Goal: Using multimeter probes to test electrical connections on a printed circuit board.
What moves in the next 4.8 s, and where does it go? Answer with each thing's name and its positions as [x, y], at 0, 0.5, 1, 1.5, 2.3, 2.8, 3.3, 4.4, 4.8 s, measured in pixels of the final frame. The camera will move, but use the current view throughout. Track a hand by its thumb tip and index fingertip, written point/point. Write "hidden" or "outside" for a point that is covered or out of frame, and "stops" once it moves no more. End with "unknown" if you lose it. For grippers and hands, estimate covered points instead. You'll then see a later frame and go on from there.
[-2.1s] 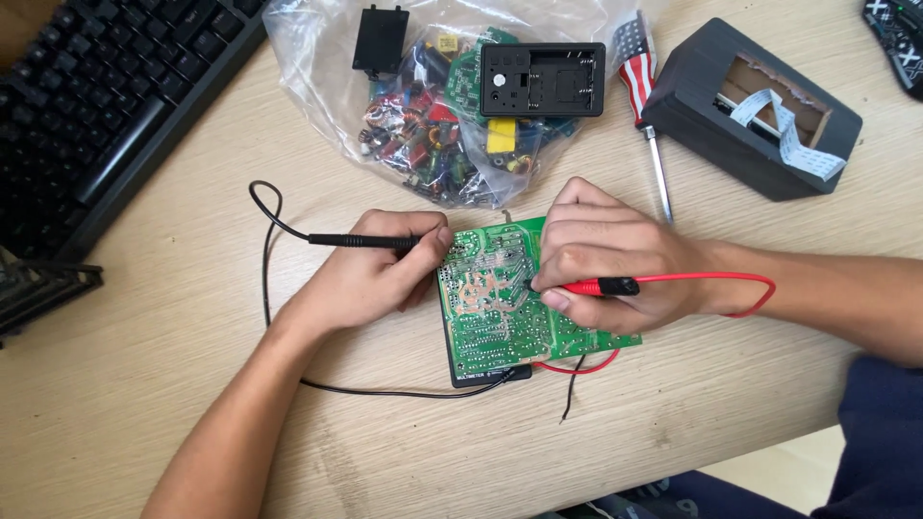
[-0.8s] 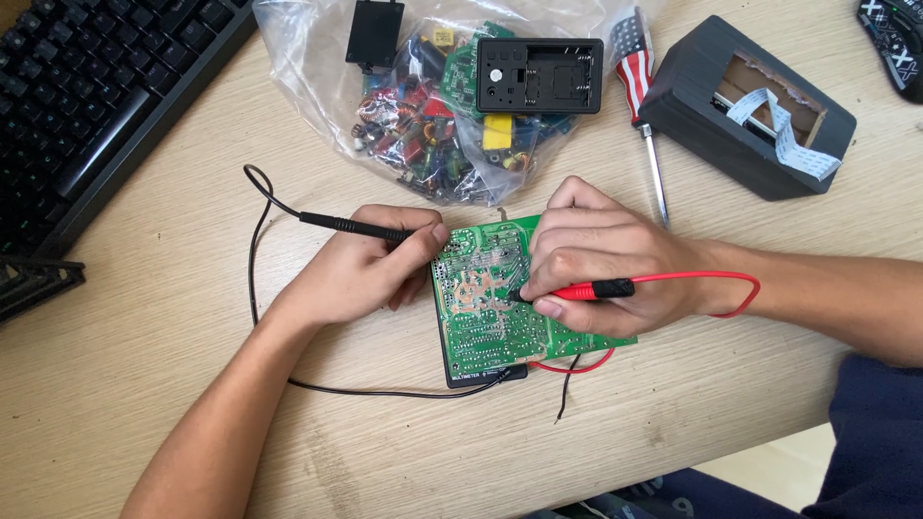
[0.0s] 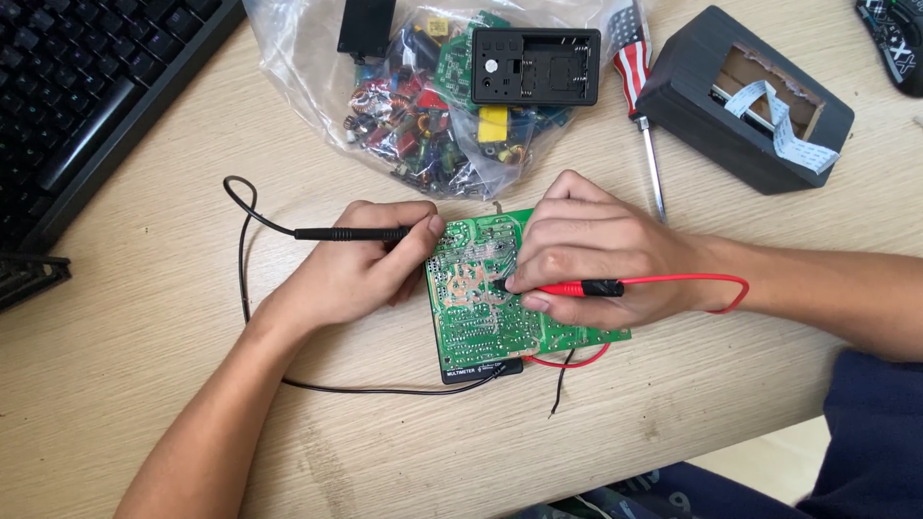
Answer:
red multimeter probe: [562, 288] [563, 287] [565, 286] [564, 283] [570, 287] [585, 282] [590, 279] [567, 300] [562, 289]
right hand: [523, 309]/[511, 291] [520, 305]/[512, 288] [520, 303]/[513, 287] [522, 301]/[515, 285] [529, 305]/[524, 291] [544, 299]/[547, 297] [551, 294]/[569, 294] [524, 317]/[511, 298] [519, 298]/[510, 284]

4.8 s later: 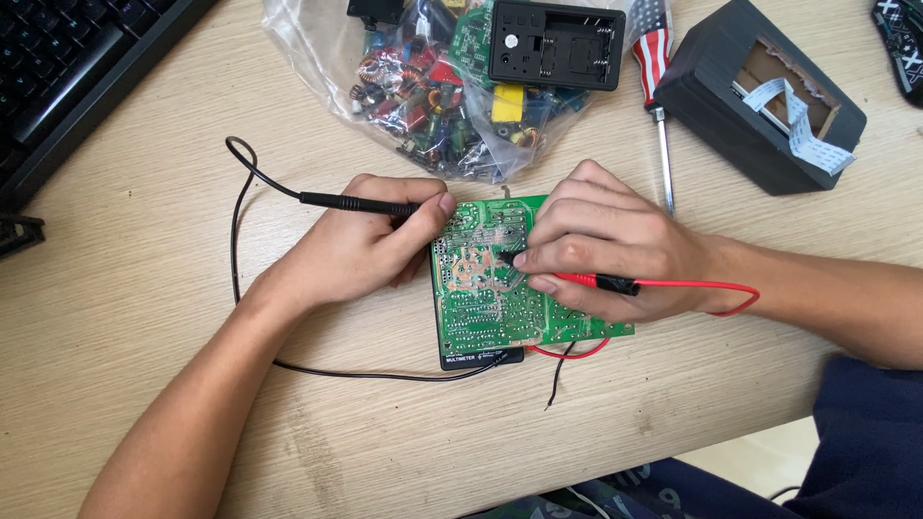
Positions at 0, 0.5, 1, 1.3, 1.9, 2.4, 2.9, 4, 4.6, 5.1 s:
black multimeter probe: [365, 205] [365, 204] [364, 206] [365, 200] [362, 186] [380, 223] [436, 160] [485, 206] [462, 153] [399, 159]
red multimeter probe: [575, 277] [588, 284] [583, 294] [590, 293] [598, 291] stops
left hand: [453, 198]/[418, 246] [453, 198]/[418, 246] [453, 199]/[420, 246] [460, 198]/[426, 253] [438, 179]/[412, 255] [441, 193]/[405, 237] [464, 201]/[422, 230] [438, 214]/[425, 231] [466, 209]/[419, 232] [447, 202]/[418, 246]
right hand: [531, 283]/[522, 269] [537, 286]/[536, 277] [537, 301]/[529, 287] [542, 298]/[538, 288] [546, 298]/[543, 289] stops

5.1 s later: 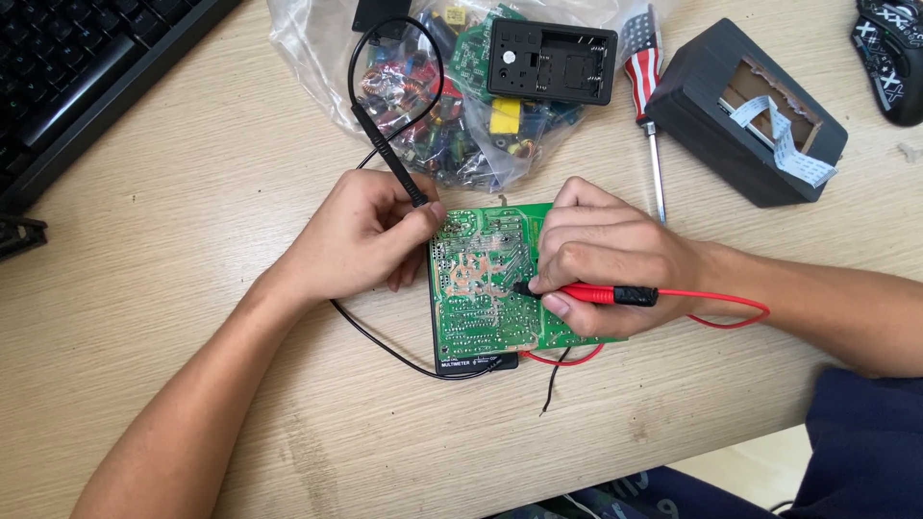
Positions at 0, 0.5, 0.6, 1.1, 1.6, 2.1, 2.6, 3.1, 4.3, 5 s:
black multimeter probe: [398, 169] [385, 172] [380, 173] [390, 164] [364, 205] stops
red multimeter probe: [587, 293] [576, 290] [573, 289] [570, 287] [571, 288] [571, 288] [573, 289] [578, 288] [568, 285] [580, 276]
left hand: [444, 210]/[415, 253] [437, 216]/[422, 246] [433, 221]/[422, 244] [453, 183]/[412, 273] [428, 217]/[419, 238] [437, 199]/[419, 242] stops
right hand: [537, 299]/[539, 293] [526, 298]/[528, 287] [525, 296]/[526, 285] [521, 296]/[523, 286] [523, 298]/[532, 288] [524, 297]/[535, 289] [525, 298]/[530, 288] [529, 292]/[542, 287] [525, 294]/[520, 281] [535, 276]/[542, 271]

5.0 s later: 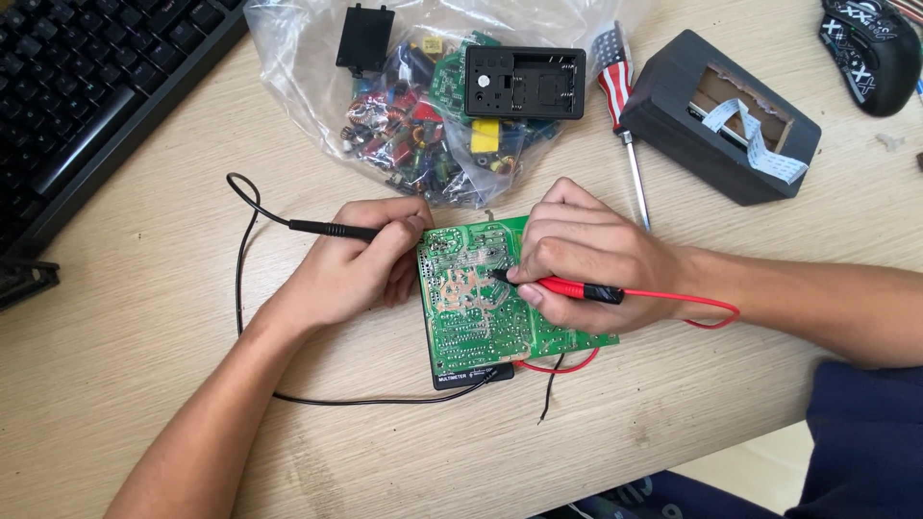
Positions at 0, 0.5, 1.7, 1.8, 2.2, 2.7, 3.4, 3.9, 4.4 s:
red multimeter probe: [561, 287] [552, 286] [555, 292] [554, 292] [562, 290] [568, 292] [576, 297] [586, 300] [590, 298]
right hand: [517, 290]/[525, 284] [512, 295]/[511, 283] [511, 298]/[520, 292] [511, 298]/[520, 292] [517, 296]/[528, 290] [522, 296]/[531, 292] [530, 300]/[536, 294] [542, 306]/[546, 300] [549, 305]/[555, 303]

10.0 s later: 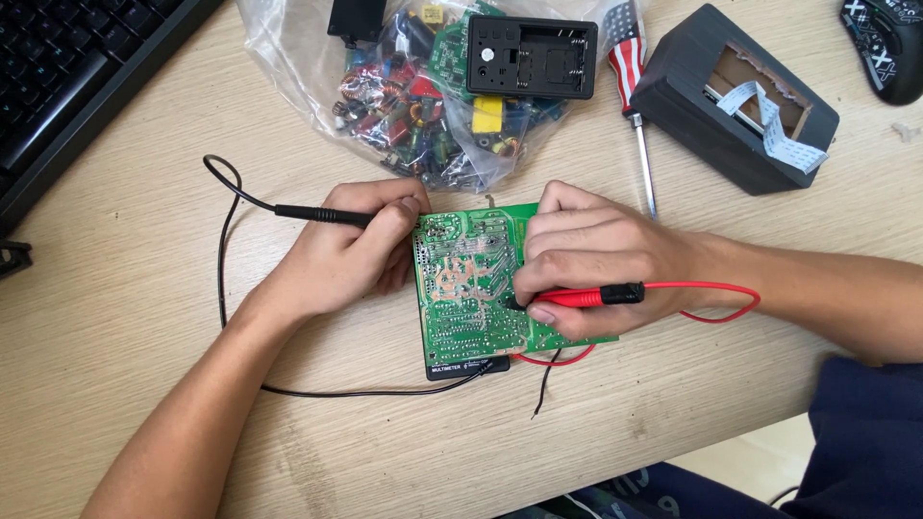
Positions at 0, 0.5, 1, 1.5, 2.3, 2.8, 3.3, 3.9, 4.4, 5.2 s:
red multimeter probe: [577, 297] [581, 295] [589, 293] [596, 283] [565, 275] [592, 266] [608, 283] stops
right hand: [524, 313]/[522, 303] [527, 310]/[526, 301] [538, 304]/[538, 300] [545, 283]/[544, 290] [512, 280]/[506, 266] [537, 258]/[532, 263] [556, 279]/[558, 286] [560, 285]/[566, 289] stops

